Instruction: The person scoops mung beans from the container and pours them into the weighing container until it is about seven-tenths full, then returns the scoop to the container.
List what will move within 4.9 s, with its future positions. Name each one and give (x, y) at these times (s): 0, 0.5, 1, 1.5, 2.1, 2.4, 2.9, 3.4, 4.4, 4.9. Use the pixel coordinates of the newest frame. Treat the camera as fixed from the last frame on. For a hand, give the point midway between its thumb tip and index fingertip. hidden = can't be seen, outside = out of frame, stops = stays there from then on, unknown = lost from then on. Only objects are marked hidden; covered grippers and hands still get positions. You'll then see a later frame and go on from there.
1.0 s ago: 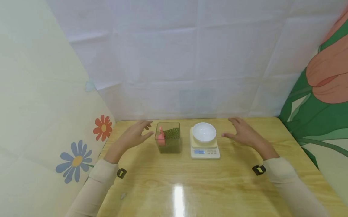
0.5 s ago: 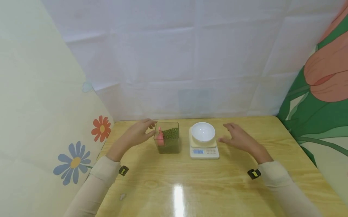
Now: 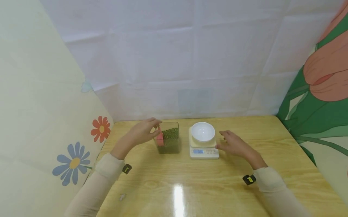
left hand: (162, 128) (165, 131) (162, 135) (161, 137) (161, 132) (160, 131) (159, 129) (160, 137) stops
right hand: (220, 140) (217, 146) (213, 148) (213, 148) (214, 152) stops

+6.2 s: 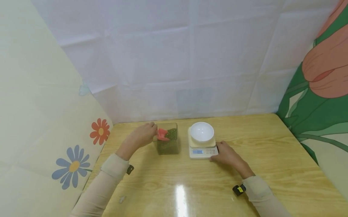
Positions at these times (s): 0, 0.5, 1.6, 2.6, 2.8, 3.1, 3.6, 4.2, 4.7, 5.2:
pink plastic scoop: (162, 134) (163, 134) (166, 133) (165, 132) (165, 133) (165, 132) (164, 131) (164, 130) (163, 127) (164, 126)
left hand: (156, 134) (158, 135) (161, 135) (162, 135) (161, 135) (160, 135) (159, 133) (157, 132) (156, 130) (157, 127)

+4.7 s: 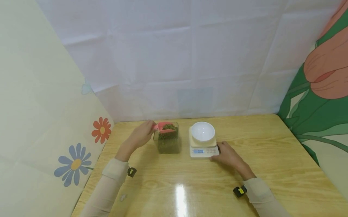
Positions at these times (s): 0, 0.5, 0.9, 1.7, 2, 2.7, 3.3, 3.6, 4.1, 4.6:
pink plastic scoop: (164, 127) (165, 125) (166, 124) (173, 121) (176, 121) (184, 120) (188, 120) (190, 122) (192, 124) (193, 126)
left hand: (157, 129) (158, 127) (160, 125) (167, 123) (170, 122) (178, 121) (183, 121) (185, 122) (187, 124) (188, 126)

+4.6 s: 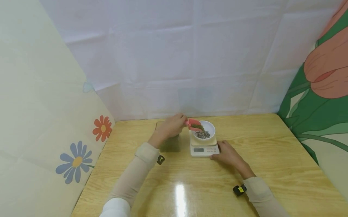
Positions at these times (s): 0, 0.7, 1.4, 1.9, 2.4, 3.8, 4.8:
pink plastic scoop: (194, 125) (194, 126) (194, 126) (193, 124) (185, 123) (167, 124) (161, 125)
left hand: (188, 125) (191, 125) (190, 126) (188, 124) (179, 124) (161, 125) (154, 126)

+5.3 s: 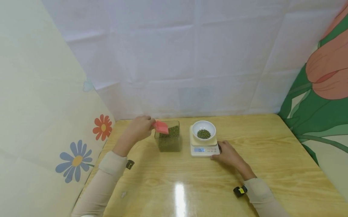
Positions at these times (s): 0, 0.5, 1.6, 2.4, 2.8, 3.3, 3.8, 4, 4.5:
pink plastic scoop: (161, 127) (161, 128) (163, 131) (165, 131) (166, 131) stops
left hand: (155, 127) (155, 128) (158, 131) (160, 132) (162, 132) (164, 132) stops

